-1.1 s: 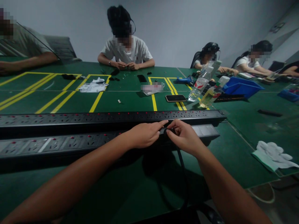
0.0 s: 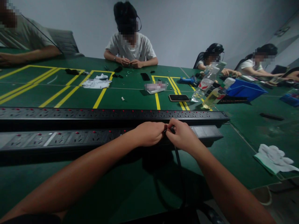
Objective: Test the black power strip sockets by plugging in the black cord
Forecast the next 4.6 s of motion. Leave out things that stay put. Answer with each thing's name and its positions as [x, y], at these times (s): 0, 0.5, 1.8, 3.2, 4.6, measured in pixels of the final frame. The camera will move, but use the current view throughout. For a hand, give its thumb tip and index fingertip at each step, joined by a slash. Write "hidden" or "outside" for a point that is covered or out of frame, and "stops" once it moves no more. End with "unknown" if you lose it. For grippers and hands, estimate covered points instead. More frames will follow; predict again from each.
black power cord with plug: [178, 162] [179, 161] [179, 161] [182, 161] [171, 161]
left hand: [163, 133]/[165, 132] [164, 132]/[167, 131] [164, 132]/[171, 128] [148, 145]/[150, 133] [156, 145]/[161, 131]
right hand: [168, 130]/[169, 131] [168, 130]/[169, 130] [168, 131]/[169, 131] [169, 131]/[170, 127] [173, 141]/[165, 127]

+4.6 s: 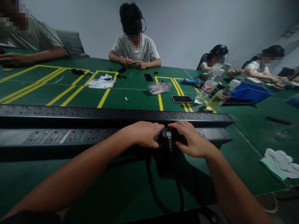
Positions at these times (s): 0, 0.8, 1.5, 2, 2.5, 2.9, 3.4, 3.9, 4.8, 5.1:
black power cord with plug: [174, 163] [191, 164] [199, 164] [200, 162] [201, 162] [196, 162] [186, 165] [185, 163] stops
long black power strip: [94, 136] [105, 136] [112, 135] [117, 135] [116, 135] [113, 135] stops
left hand: [159, 146]/[163, 132] [159, 147]/[167, 126] [164, 147]/[173, 128] [178, 147]/[188, 127] [178, 146]/[188, 125] [167, 134]/[177, 119] [167, 132]/[173, 129] [168, 132]/[173, 129] [168, 132]/[173, 128] [168, 133]/[172, 131]
right hand: [175, 143]/[168, 128] [182, 144]/[179, 128] [187, 144]/[183, 128] [187, 133]/[187, 130] [189, 129]/[189, 127] [182, 127]/[183, 127] [175, 131]/[176, 132] stops

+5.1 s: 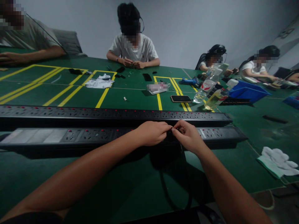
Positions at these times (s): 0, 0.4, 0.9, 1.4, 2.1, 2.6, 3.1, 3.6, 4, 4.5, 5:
black power cord with plug: [185, 162] [185, 162] [202, 162] [179, 163] [170, 164] [170, 161] [173, 163] [183, 163] [196, 164] stops
long black power strip: [111, 135] [111, 135] [112, 134] [111, 135] [111, 135] [111, 135] [113, 134] [115, 133] [127, 135] stops
left hand: [167, 133]/[172, 130] [165, 133]/[175, 125] [162, 132]/[174, 127] [160, 125]/[169, 119] [158, 122]/[166, 118] [158, 124]/[165, 123] [161, 130]/[163, 129] [163, 131]/[164, 129] [161, 135]/[162, 129] [171, 143]/[176, 129] [173, 142]/[184, 124]
right hand: [173, 129]/[174, 131] [174, 131]/[174, 130] [185, 125]/[188, 123] [164, 131]/[166, 131] [162, 131]/[162, 131] [170, 143]/[163, 126] [167, 144]/[165, 128] [172, 143]/[169, 125] [182, 142]/[177, 126] [184, 130]/[182, 127] [184, 129]/[187, 127]

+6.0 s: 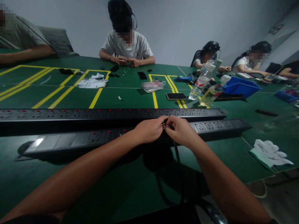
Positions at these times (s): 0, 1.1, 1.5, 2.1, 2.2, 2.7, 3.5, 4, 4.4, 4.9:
left hand: [163, 125]/[168, 120] [164, 129]/[166, 127] stops

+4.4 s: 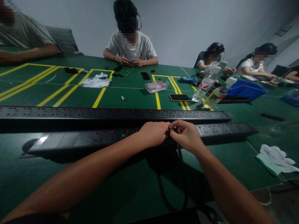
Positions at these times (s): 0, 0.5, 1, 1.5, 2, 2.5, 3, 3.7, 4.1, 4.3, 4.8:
black power cord with plug: [182, 162] [181, 162] [185, 161] [176, 162] [167, 161] [169, 161] [172, 161] [169, 161] [167, 161] [167, 162] [170, 161]
left hand: [167, 132]/[167, 129] [167, 129]/[167, 128] [169, 127]/[170, 127] [156, 126]/[159, 128] [155, 128]/[157, 128] [156, 127]/[157, 129] [156, 127]/[157, 128] [156, 127]/[158, 128] [156, 129]/[157, 129] [156, 129]/[158, 129] [156, 127]/[159, 127]
right hand: [171, 130]/[169, 128] [169, 128]/[170, 125] [177, 125]/[180, 123] [162, 128]/[162, 128] [158, 129]/[158, 130] [158, 130]/[159, 131] [158, 128]/[160, 130] [159, 130]/[160, 132] [156, 129]/[158, 131] [156, 129]/[158, 131] [157, 126]/[159, 127]

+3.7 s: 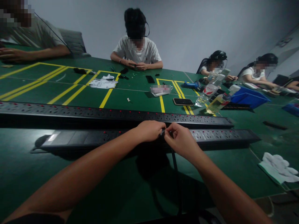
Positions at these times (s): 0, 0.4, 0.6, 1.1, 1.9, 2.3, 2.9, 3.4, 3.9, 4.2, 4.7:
black power cord with plug: [175, 164] [173, 164] [173, 164] [176, 164] [171, 164] [171, 164] [171, 165] [183, 166] [189, 166] [190, 165] [192, 166]
long black power strip: [132, 137] [132, 137] [132, 137] [131, 137] [133, 138] [133, 139] [135, 142] [151, 140] [162, 141] stops
left hand: [162, 130]/[163, 131] [161, 132]/[162, 132] [161, 132]/[163, 132] [162, 130]/[164, 130] [162, 132]/[164, 131] [162, 129]/[165, 132] [164, 129]/[167, 131] [166, 135]/[166, 135] [171, 137]/[182, 128] [172, 138]/[183, 129] [168, 138]/[180, 125]
right hand: [166, 133]/[167, 135] [163, 132]/[165, 134] [163, 132]/[165, 134] [164, 129]/[166, 130] [162, 132]/[164, 133] [163, 130]/[165, 134] [171, 145]/[167, 128] [179, 147]/[176, 131] [180, 148]/[176, 131] [189, 138]/[181, 129] [185, 130]/[186, 130]

